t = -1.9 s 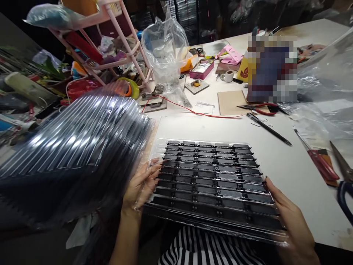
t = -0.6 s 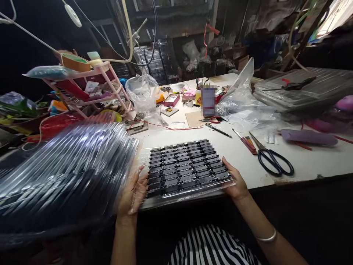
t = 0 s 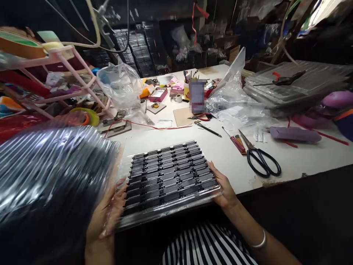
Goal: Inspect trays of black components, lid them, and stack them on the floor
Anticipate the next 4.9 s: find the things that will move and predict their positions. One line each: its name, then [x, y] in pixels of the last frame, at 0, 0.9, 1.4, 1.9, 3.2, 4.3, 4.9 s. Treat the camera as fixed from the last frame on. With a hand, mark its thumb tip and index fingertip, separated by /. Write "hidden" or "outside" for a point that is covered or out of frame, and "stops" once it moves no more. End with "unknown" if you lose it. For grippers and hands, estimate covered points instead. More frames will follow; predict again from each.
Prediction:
clear tray of black components: [167, 180] [164, 178] [166, 178] [170, 175] [164, 166] stops
left hand: [120, 187]/[125, 176] [118, 187]/[122, 177] [119, 187]/[124, 177] [116, 187]/[123, 178] [100, 190]/[115, 177] [110, 190]/[115, 178] [111, 194]/[113, 178]

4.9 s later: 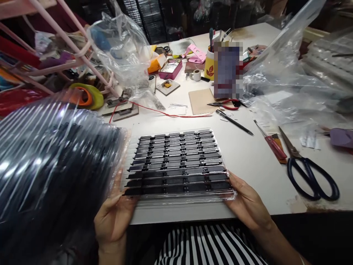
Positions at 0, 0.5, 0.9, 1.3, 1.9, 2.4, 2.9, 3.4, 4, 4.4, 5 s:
clear tray of black components: [175, 163] [181, 164] [177, 163] [176, 162] [176, 162] [176, 162] [174, 162] [171, 162] [172, 161] [172, 162] [182, 160]
left hand: [116, 192]/[118, 171] [120, 191]/[125, 171] [121, 188]/[127, 170] [122, 189]/[127, 170] [121, 186]/[127, 169] [116, 188]/[127, 170] [120, 187]/[125, 168] [120, 182]/[124, 166] [107, 180]/[119, 166] [106, 181]/[118, 170] [113, 186]/[126, 171]
right hand: [227, 173]/[216, 162] [231, 175]/[222, 164] [228, 180]/[218, 165] [229, 178]/[219, 168] [229, 179]/[220, 169] [233, 179]/[223, 169] [235, 186]/[220, 179] [237, 185]/[221, 183] [243, 182]/[224, 185] [246, 181]/[227, 184] [246, 178]/[234, 180]

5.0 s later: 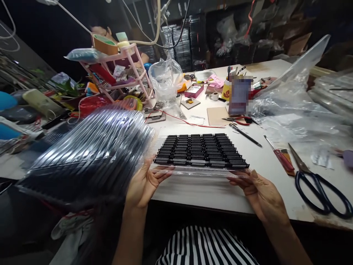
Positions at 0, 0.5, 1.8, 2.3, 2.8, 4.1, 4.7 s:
clear tray of black components: [199, 152] [199, 159] [197, 165] [199, 166] [194, 163] [198, 164] [198, 164]
left hand: [151, 159]/[158, 153] [152, 160]/[158, 153] [194, 139]/[191, 129] [155, 156]/[154, 150] [156, 158]/[155, 151] unknown
right hand: [250, 171]/[239, 172] [242, 188]/[232, 195] [183, 225]/[172, 200] [255, 162]/[249, 154] [237, 163]/[235, 151] [249, 166]/[240, 155] [240, 169]/[240, 156]

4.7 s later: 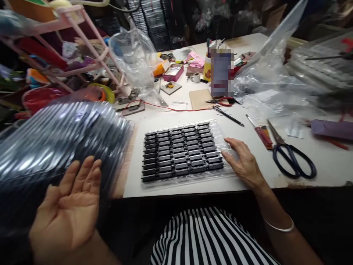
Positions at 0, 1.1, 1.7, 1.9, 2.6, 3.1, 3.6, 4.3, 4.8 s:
clear tray of black components: [183, 153] [183, 153] [183, 153] [183, 153] [179, 153] [188, 180] [174, 141] [185, 155] [182, 153]
clear ribbed plastic lid: [61, 144] [25, 147] [183, 149] [187, 154] [181, 151] [190, 177] [173, 138] [187, 154] [181, 152]
left hand: [49, 183]/[77, 164] [94, 165]/[90, 172] [134, 169]/[134, 161] [139, 160]/[139, 150] [156, 154]/[150, 144] unknown
right hand: [224, 151]/[223, 139] [225, 151]/[222, 141] [231, 143]/[230, 131] [232, 144]/[233, 135] [226, 143]/[214, 132] [262, 189]/[231, 169] [248, 132]/[235, 134] [226, 144]/[223, 134] [197, 172]/[193, 150]

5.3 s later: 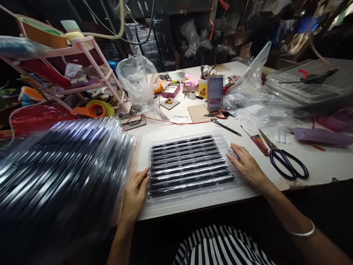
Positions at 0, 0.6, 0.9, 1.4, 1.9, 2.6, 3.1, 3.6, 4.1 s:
clear ribbed plastic lid: [191, 165] [196, 157] [209, 120] [214, 119] [205, 134] [182, 103] [184, 96] [187, 129] [195, 163]
left hand: [148, 177]/[150, 166] [138, 178]/[142, 167] [142, 174]/[142, 167] [147, 176]/[145, 168] [133, 158]/[149, 151] [143, 160]/[143, 155] [145, 160]/[138, 154] [140, 163]/[136, 155] [147, 192]/[145, 183]
right hand: [228, 153]/[228, 145] [242, 143]/[235, 132] [251, 136]/[243, 131] [252, 139]/[244, 134] [255, 134]/[249, 125] [254, 133]/[246, 127] [246, 129]/[245, 122] [242, 142]/[235, 134] [248, 174]/[239, 157]

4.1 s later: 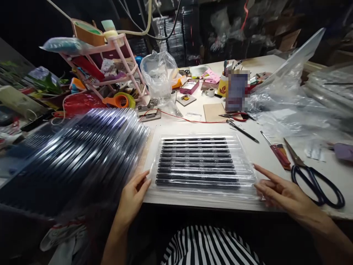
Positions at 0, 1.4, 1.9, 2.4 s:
clear tray of black components: [199, 163] [205, 188] [210, 199] [200, 169]
clear ribbed plastic lid: [201, 162] [207, 186] [212, 197] [201, 167]
left hand: [152, 179]/[152, 170] [149, 195]/[163, 179] [150, 191]/[159, 178] [161, 145]/[159, 155]
right hand: [257, 184]/[251, 164] [270, 196]/[249, 177] [275, 197]/[260, 181] [238, 146]/[244, 157]

